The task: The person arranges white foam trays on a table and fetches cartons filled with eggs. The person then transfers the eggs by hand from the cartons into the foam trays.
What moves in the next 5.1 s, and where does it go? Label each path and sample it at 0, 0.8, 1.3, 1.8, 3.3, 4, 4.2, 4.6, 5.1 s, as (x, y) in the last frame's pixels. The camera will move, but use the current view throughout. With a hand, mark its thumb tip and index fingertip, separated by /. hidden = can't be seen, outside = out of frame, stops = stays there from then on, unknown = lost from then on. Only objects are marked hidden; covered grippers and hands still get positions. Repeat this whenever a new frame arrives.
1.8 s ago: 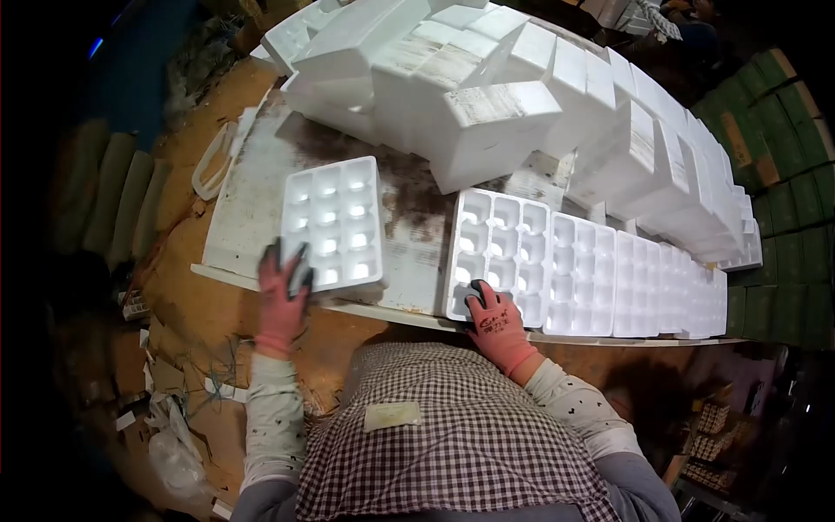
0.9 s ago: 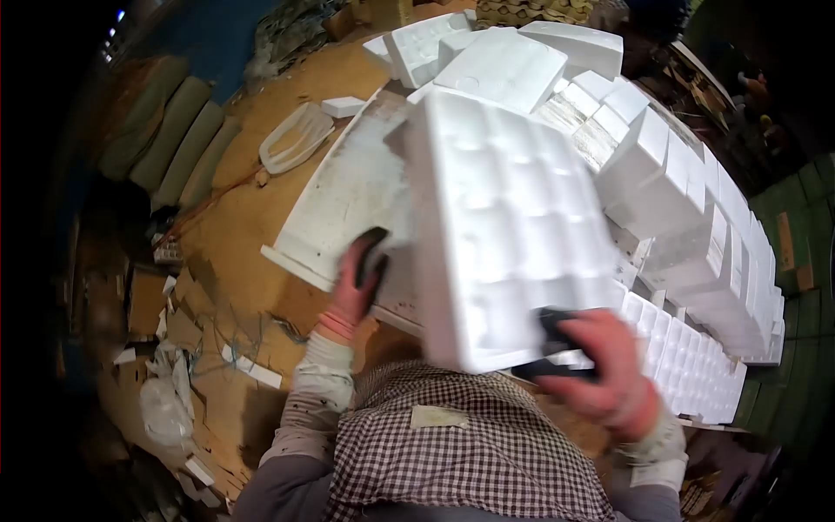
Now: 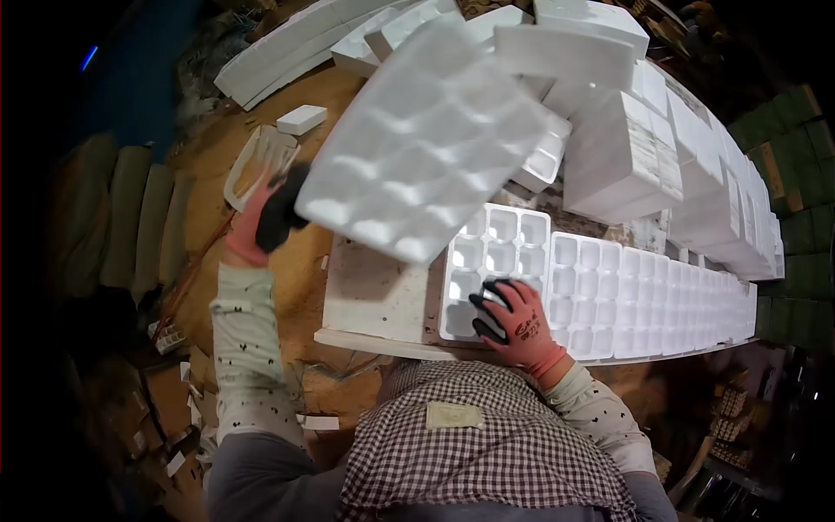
white foam tray: (424, 141) (389, 273) (391, 267) stops
white foam tray: hidden (481, 72) (524, 32) hidden hidden hidden hidden hidden hidden
white foam tray: (541, 154) (541, 154) (541, 154) (511, 125) (557, 172) stops
white foam tray: (359, 46) (359, 46) (373, 33) (347, 49) (313, 86) (352, 114) (374, 133) (361, 137) (404, 145)
white foam tray: (411, 29) (411, 29) (411, 29) (411, 29) (411, 29) (411, 29) (428, 43) (473, 141) (492, 162)
white foam tray: (474, 35) (474, 35) (474, 35) (474, 35) (497, 50) hidden hidden hidden hidden
left hand: (294, 179)/(312, 174) (397, 265)/(384, 215) (393, 64)/(390, 26) (371, 91)/(352, 54) (342, 124)/(340, 82) (404, 159)/(417, 131) (428, 183)/(419, 146) (425, 183)/(409, 149) (444, 219)/(453, 184)
right hand: (482, 333)/(481, 300) (495, 289)/(498, 241) (543, 72)/(559, 33) (529, 172)/(526, 147) (543, 63)/(541, 42) (439, 103)/(448, 73) (437, 73)/(428, 54) (449, 201)/(445, 180) (578, 222)/(607, 189)

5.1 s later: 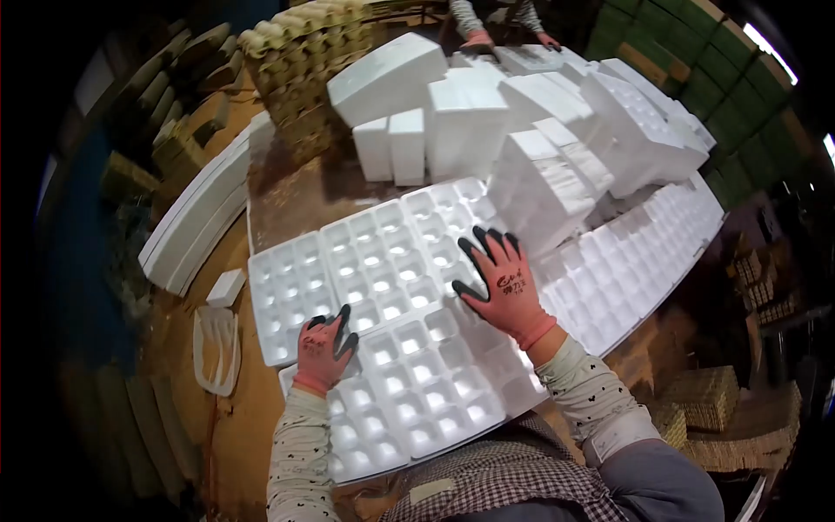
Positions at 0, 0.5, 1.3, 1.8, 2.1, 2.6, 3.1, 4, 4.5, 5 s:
white foam tray: (532, 196) (580, 184) (549, 281) (270, 275) (259, 208) (277, 212) stops
white foam tray: (564, 180) (580, 174) (599, 167) (556, 184) (519, 187) hidden hidden (527, 204) stops
white foam tray: (373, 149) (373, 149) (373, 149) (373, 149) (373, 149) (379, 154) (341, 166) (347, 179) stops
white foam tray: hidden hidden hidden hidden hidden hidden (391, 123) (447, 100) (418, 128) (425, 150)
left hand: (354, 349)/(343, 314) (533, 307)/(505, 256) (599, 361)/(605, 332) (344, 318)/(326, 290) (287, 228)/(273, 215) (313, 236)/(296, 229) (311, 236)/(294, 230) (328, 227)/(307, 207) (337, 233)/(319, 219) (334, 232)/(319, 218)
right hand: (458, 290)/(466, 240) (643, 268)/(654, 229) (632, 186)/(620, 181) (562, 240)/(558, 221) (538, 241)/(532, 222) (369, 161)/(363, 124) (333, 174)/(311, 158) (431, 103)/(432, 70) (408, 152)/(383, 147) (446, 112)/(467, 91)

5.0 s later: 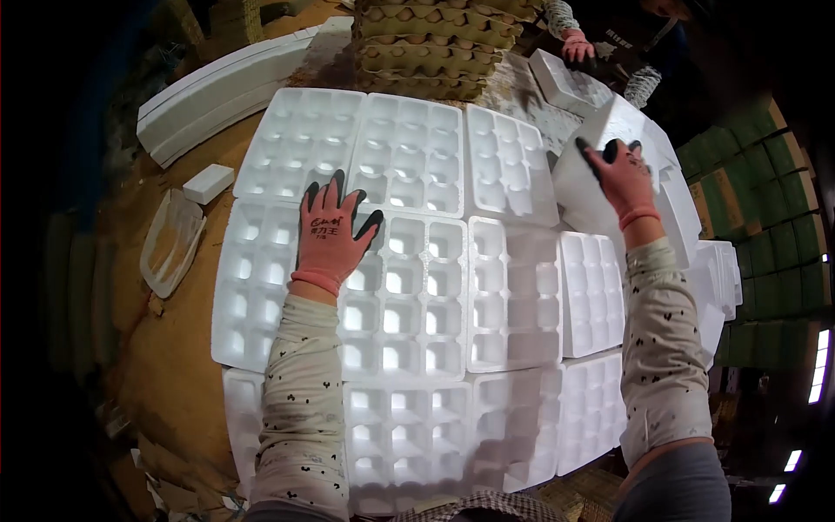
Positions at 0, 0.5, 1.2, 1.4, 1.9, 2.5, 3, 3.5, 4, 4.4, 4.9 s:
white foam tray: (607, 167) (645, 167) (598, 187) (618, 204) hidden hidden hidden hidden hidden hidden hidden
white foam tray: hidden hidden hidden (664, 307) (664, 307) (663, 333) (645, 287) (637, 299) (654, 307) (654, 307) hidden
white foam tray: hidden hidden hidden (705, 357) (710, 361) (723, 372) (723, 372) (723, 372) (722, 374) (742, 324) (743, 291)
white foam tray: hidden hidden hidden hidden (705, 299) (705, 299) (703, 309) (678, 293) (686, 307) (659, 296) (659, 296)
white foam tray: hidden hidden hidden hidden hidden hidden hidden hidden (709, 290) (709, 290) (722, 227)
white foam tray: hidden hidden hidden hidden hidden hidden hidden hidden hidden (705, 268) (662, 331)
left hand: (367, 221)/(357, 191) (366, 222)/(358, 194) (357, 219)/(355, 194) (354, 216)/(358, 179) (672, 374)/(690, 348) (669, 393)/(675, 380) (641, 342)/(652, 325) (634, 353)/(635, 344) (719, 342)/(734, 326) (711, 314)/(722, 294) (692, 376)/(701, 367)
right hand: (581, 156)/(611, 148) (685, 227)/(712, 191) (595, 238)/(599, 225) (605, 258)/(623, 227) (692, 394)/(711, 372) (724, 349)/(742, 333) (715, 337)/(726, 318) (684, 331)/(690, 315) (701, 399)/(715, 375) (731, 349)/(746, 333) (735, 320)/(748, 307)

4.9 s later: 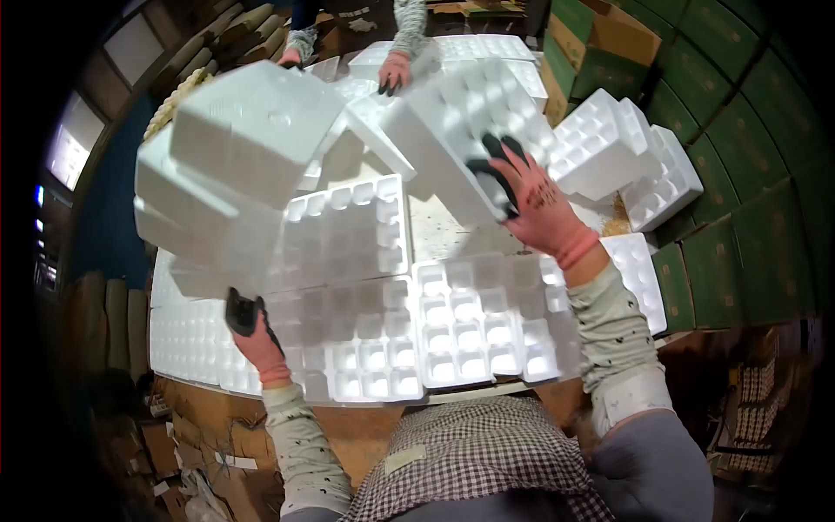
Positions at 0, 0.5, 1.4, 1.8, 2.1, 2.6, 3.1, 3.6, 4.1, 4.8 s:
white foam tray: (470, 137) (446, 211) stops
white foam tray: (196, 215) (205, 243) stops
white foam tray: (254, 130) (252, 215) stops
white foam tray: (228, 261) (269, 293) stops
white foam tray: (590, 144) (590, 144) (585, 159) (548, 193) (531, 196) stops
white foam tray: (635, 141) (635, 141) (635, 141) (614, 152) (607, 155) (600, 188) (600, 188) (600, 188) (599, 181) (599, 173)
white foam tray: (665, 180) (665, 180) (665, 180) (665, 180) (665, 180) (658, 188) (659, 156) (632, 163) (558, 128) (524, 116)
white foam tray: hidden (509, 123) (509, 123) (509, 123) (509, 123) (509, 123) (509, 123) (483, 103) (442, 131) (442, 131)
left hand: (256, 311)/(234, 293) (436, 316)/(428, 283) (495, 258)/(479, 219) (549, 251)/(550, 227) (532, 254)/(533, 236) (550, 250)/(552, 218) (596, 239)/(593, 211) (469, 136)/(455, 128) (522, 198)/(513, 176) (471, 168)/(458, 146)
right hand: (501, 207)/(484, 160) (502, 233)/(478, 231) (593, 157)/(589, 141) (636, 169)/(621, 146) (600, 190)/(613, 174) (669, 202)/(670, 169) (687, 155)/(696, 134) (654, 222)/(650, 192) (605, 189)/(598, 162) (563, 174)/(574, 151)

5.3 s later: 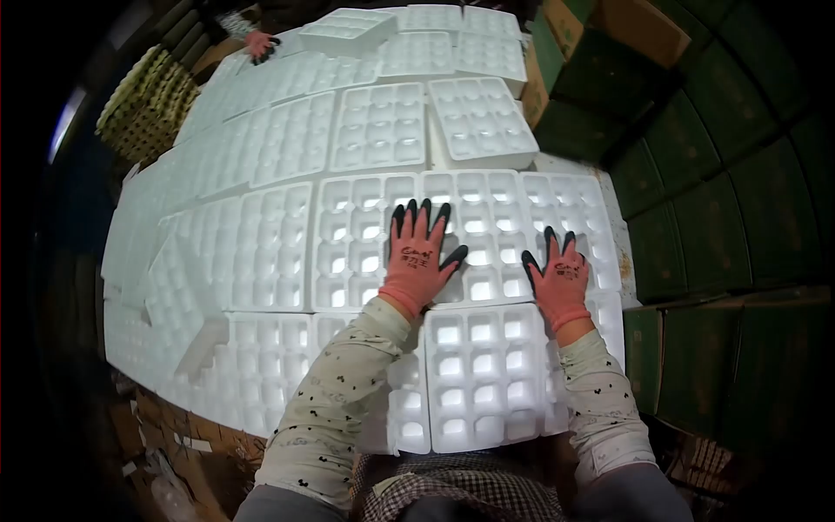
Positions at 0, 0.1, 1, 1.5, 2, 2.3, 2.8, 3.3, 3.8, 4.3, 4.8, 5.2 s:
white foam tray: hidden hidden (144, 238) (144, 238) (144, 238) (144, 238) (126, 282) (137, 271) (106, 333) (98, 273) (108, 209) (108, 209)
white foam tray: (160, 238) (160, 238) (160, 238) (160, 238) (160, 238) (160, 238) (151, 253) (157, 251) (157, 251) (183, 247) (186, 241) (208, 222)
white foam tray: (183, 303) (183, 303) (183, 303) (183, 303) (191, 310) (201, 316) (179, 321) (182, 313) (235, 162) (245, 165) stops
left hand: (456, 261)/(445, 213) (444, 288)/(426, 231) (119, 291)/(110, 292) (111, 316)/(105, 313) (120, 336)/(112, 329) (124, 297)/(110, 274) (128, 334)/(116, 314) (137, 338)/(124, 314) (125, 386)/(110, 369) (98, 299)/(94, 283) (112, 287)/(109, 278) (108, 288)/(104, 277)
right hand: (528, 260)/(554, 232) (532, 269)/(554, 235) (277, 374)/(277, 342) (293, 386)/(302, 358) (197, 381)/(198, 338) (212, 375)/(222, 355) (174, 302)/(164, 265) (191, 367)/(180, 334) (248, 246)/(220, 203) (217, 283)/(210, 261) (190, 288)/(189, 262) (175, 294)/(168, 261)

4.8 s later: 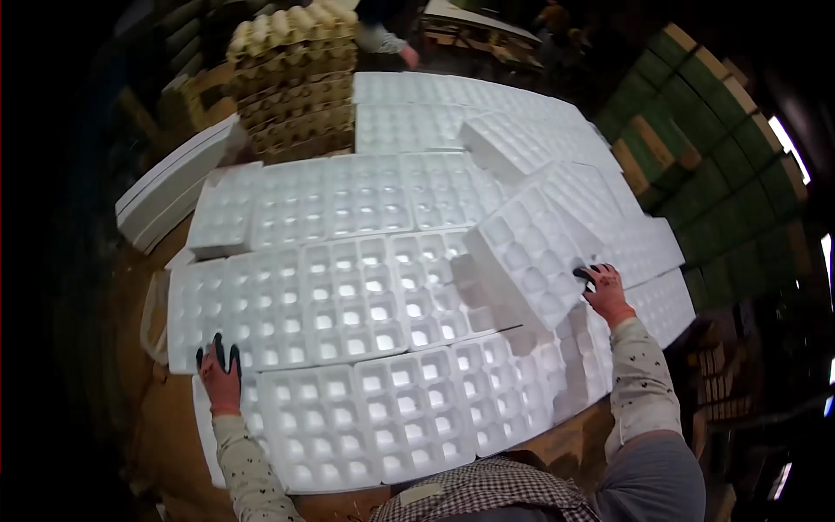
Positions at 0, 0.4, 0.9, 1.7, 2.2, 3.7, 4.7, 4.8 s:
white foam tray: (532, 258) (544, 243) (544, 243) hidden hidden hidden hidden hidden
left hand: (232, 353)/(217, 337) (231, 354)/(215, 335) (560, 340)/(548, 308) (687, 378)/(691, 368) (719, 373)/(718, 374) (733, 314)/(730, 316) (709, 352)/(707, 353) (711, 349)/(708, 350)
right hand: (587, 290)/(582, 270) (589, 294)/(602, 265) (621, 462)/(639, 444) (738, 469)/(750, 470) (770, 393)/(776, 389) (708, 360)/(706, 362) (704, 367)/(701, 368) (705, 366)/(701, 367)

